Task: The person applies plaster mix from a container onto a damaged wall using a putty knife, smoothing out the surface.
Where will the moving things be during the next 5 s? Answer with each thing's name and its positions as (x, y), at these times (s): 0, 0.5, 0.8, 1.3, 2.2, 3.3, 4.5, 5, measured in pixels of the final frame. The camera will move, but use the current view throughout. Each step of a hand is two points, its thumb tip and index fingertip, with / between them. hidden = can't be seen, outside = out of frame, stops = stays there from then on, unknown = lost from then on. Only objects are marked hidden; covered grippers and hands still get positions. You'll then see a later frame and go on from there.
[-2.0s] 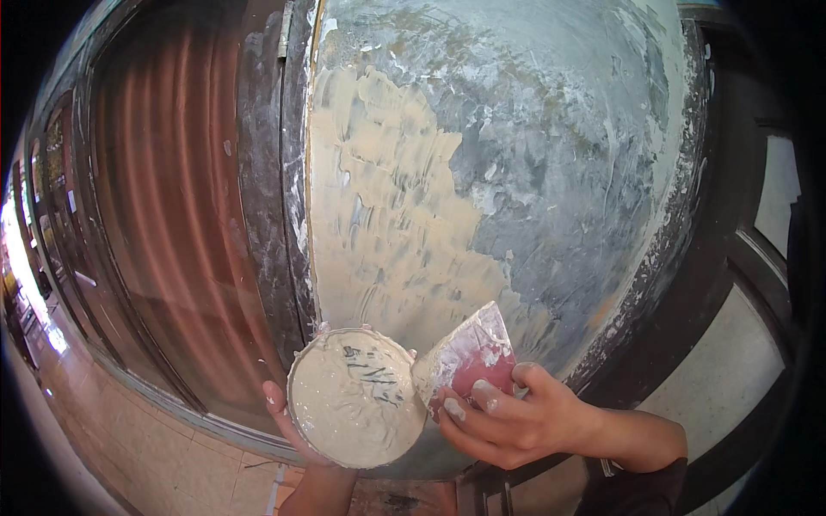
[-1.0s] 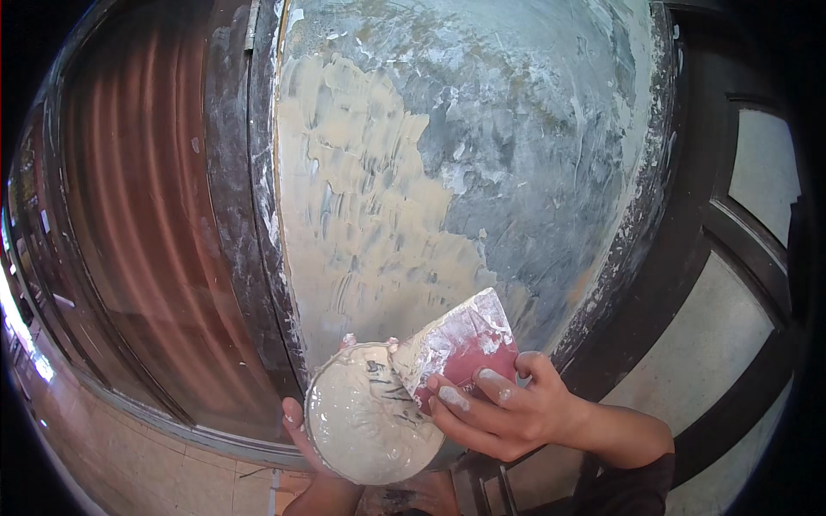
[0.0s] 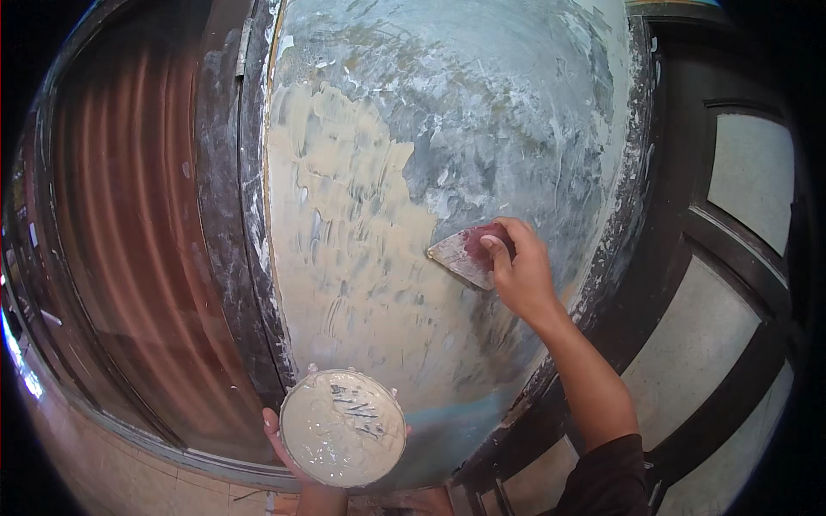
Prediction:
round plaster container: (343, 428) (338, 426) (332, 427) (330, 426) (322, 423) (318, 425) (360, 430) (374, 432)
red putty knife: (471, 253) (472, 243) (464, 251) (464, 251) (466, 244) (495, 211) (441, 378) (445, 378)
left hand: (263, 411)/(319, 363) (258, 411)/(314, 364) (253, 413)/(306, 365) (249, 413)/(306, 368) (244, 410)/(298, 365) (241, 416)/(302, 371) (282, 414)/(354, 382) unknown
right hand: (486, 238)/(492, 224) (487, 224)/(491, 214) (482, 231)/(485, 220) (478, 234)/(480, 222) (482, 222)/(483, 216) (508, 195)/(508, 187) (460, 428)/(440, 415) (461, 435)/(448, 416)

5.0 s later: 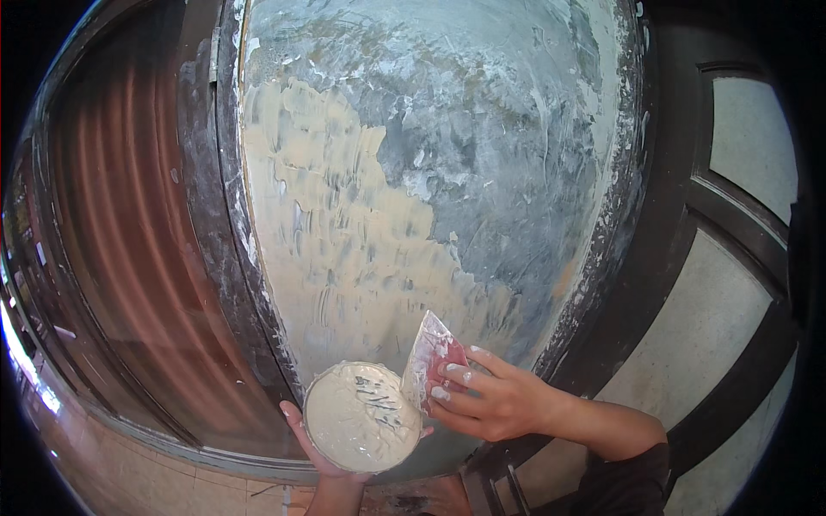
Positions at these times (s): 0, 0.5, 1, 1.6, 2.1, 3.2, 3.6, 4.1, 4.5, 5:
round plaster container: (369, 420) (383, 422) (397, 423) (427, 406) (434, 394) (406, 395) (399, 397) (399, 402) (394, 408) (393, 414)
red putty knife: (435, 364) (435, 354) (435, 354) (451, 329) (502, 273) (470, 228) (472, 225) (472, 211) (473, 234) (484, 218)
right hand: (454, 423)/(438, 403) (455, 410)/(436, 393) (450, 403)/(433, 392) (468, 373)/(456, 367) (521, 288)/(518, 275) (481, 215)/(484, 199) (483, 212)/(485, 196) (483, 201)/(486, 187) (484, 220)/(489, 205) (496, 204)/(498, 195)

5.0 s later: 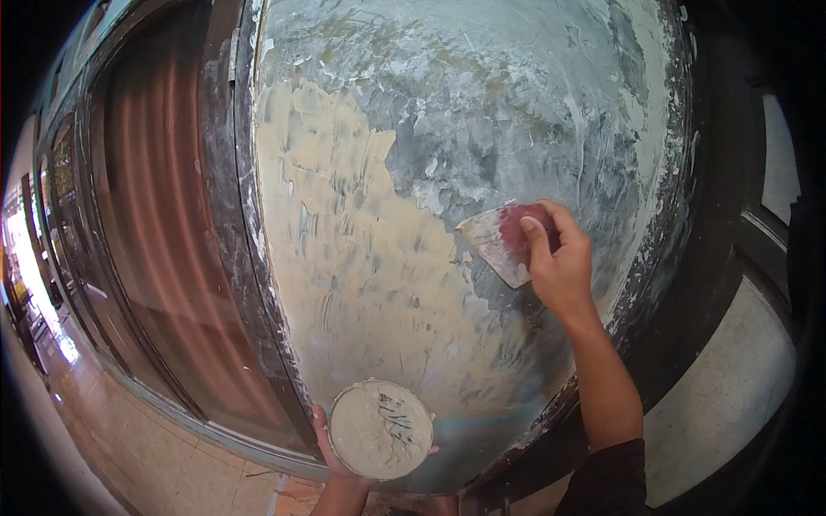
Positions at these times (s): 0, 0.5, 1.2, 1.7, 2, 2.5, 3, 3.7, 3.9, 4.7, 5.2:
round plaster container: (379, 431) (378, 437) (352, 464) (312, 503) (290, 498) (295, 499) (314, 502) (359, 498) (370, 500) (410, 508) (416, 500)
red putty knife: (506, 240) (517, 263) (441, 433) (394, 479) (366, 496) (361, 501) (379, 492) (423, 479) (433, 479) (465, 477) (458, 465)
right hand: (521, 226)/(525, 215) (532, 245)/(531, 236) (438, 414)/(435, 409) (413, 484)/(410, 478) outside/(358, 511) outside outside/(355, 513) (424, 515)/(400, 507) outside/(412, 508) (460, 513)/(443, 504) (458, 499)/(437, 494)

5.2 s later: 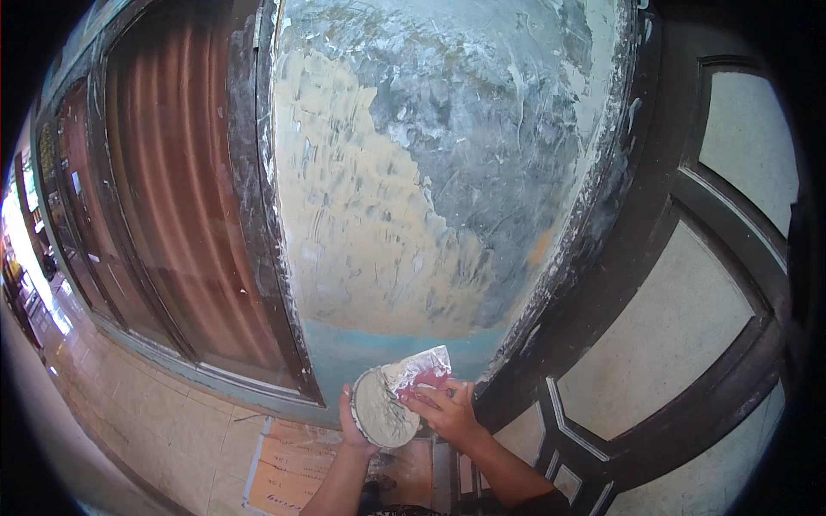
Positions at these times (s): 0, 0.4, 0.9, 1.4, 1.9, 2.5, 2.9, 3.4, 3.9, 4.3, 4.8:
round plaster container: (385, 406) (379, 377) (370, 371) (361, 366) (352, 360) (354, 363) (353, 365) (353, 368) (352, 370) (334, 355) (333, 356)
red putty knife: (422, 373) (433, 302) (470, 200) (465, 198) (467, 194) (464, 203) (463, 206) (465, 214) (474, 204) (390, 296) (372, 335)
left hand: (340, 384)/(386, 371) (331, 355)/(386, 343) unknown
right hand: (423, 409)/(403, 400) (460, 311)/(452, 300) (483, 191)/(490, 182) (480, 187)/(487, 177) (479, 184)/(486, 175) (478, 191)/(485, 183) (477, 194)/(484, 185) (480, 201)/(486, 194) (485, 196)/(490, 192) (419, 315)/(404, 300) (386, 365)/(371, 353)

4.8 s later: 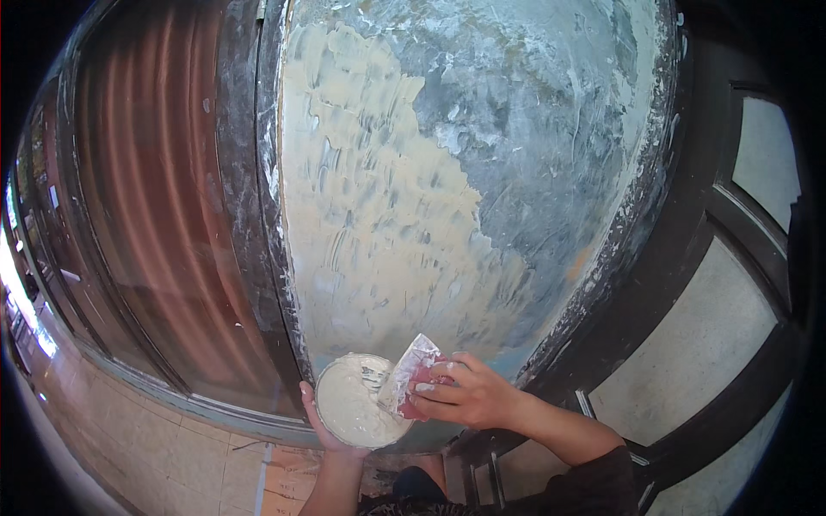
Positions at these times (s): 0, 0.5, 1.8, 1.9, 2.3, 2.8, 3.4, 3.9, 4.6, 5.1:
round plaster container: (364, 401) (368, 405) (388, 351) (388, 351) (378, 351) (372, 351) (368, 353) (366, 356) (364, 360) (359, 360)
red putty knife: (414, 377) (413, 374) (514, 245) (516, 236) (515, 228) (516, 227) (518, 216) (519, 219) (523, 226) (524, 230)
left hand: (299, 383)/(350, 357) (302, 384)/(361, 357) (320, 328)/(392, 303) (319, 328)/(391, 302) (310, 329)/(381, 302) (304, 331)/(376, 304) (300, 334)/(370, 306) unknown
right hand: (433, 408)/(417, 398) (436, 399)/(415, 389) (527, 245)/(530, 231) (531, 232)/(535, 218) (531, 219)/(535, 208) (532, 219)/(533, 209) (534, 210)/(536, 200) (538, 211)/(538, 203) (536, 219)/(536, 212) (541, 223)/(540, 216)

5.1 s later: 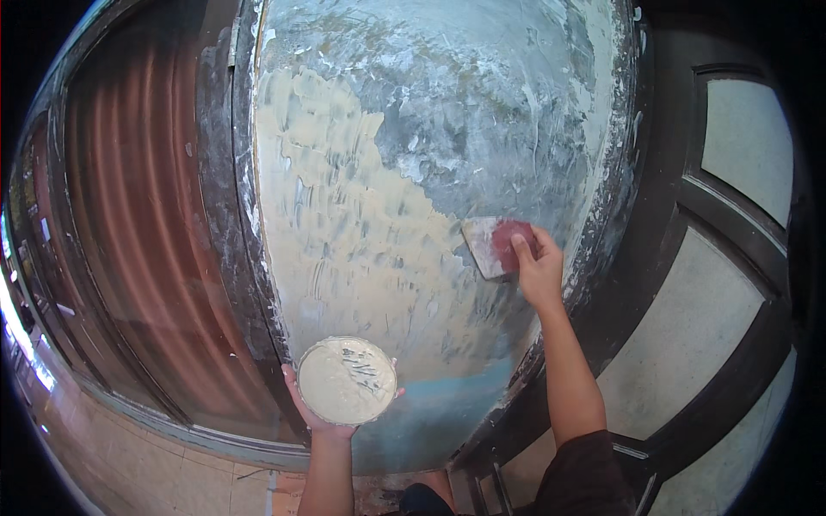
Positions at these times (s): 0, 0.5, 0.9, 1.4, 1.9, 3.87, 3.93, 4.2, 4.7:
round plaster container: (347, 381) hidden hidden hidden (352, 384) (362, 390) (363, 388) (367, 385) (377, 386)
red putty knife: (497, 245) (493, 270) (495, 273) (492, 273) (495, 264) (450, 315) (444, 333) (436, 373) (439, 374)
right hand: (512, 237)/(511, 230) (509, 257)/(508, 250) (509, 261)/(509, 254) (509, 260)/(509, 253) (508, 252)/(509, 245) (486, 311)/(481, 298) (479, 335)/(467, 324) (469, 391)/(446, 388) (464, 391)/(447, 388)

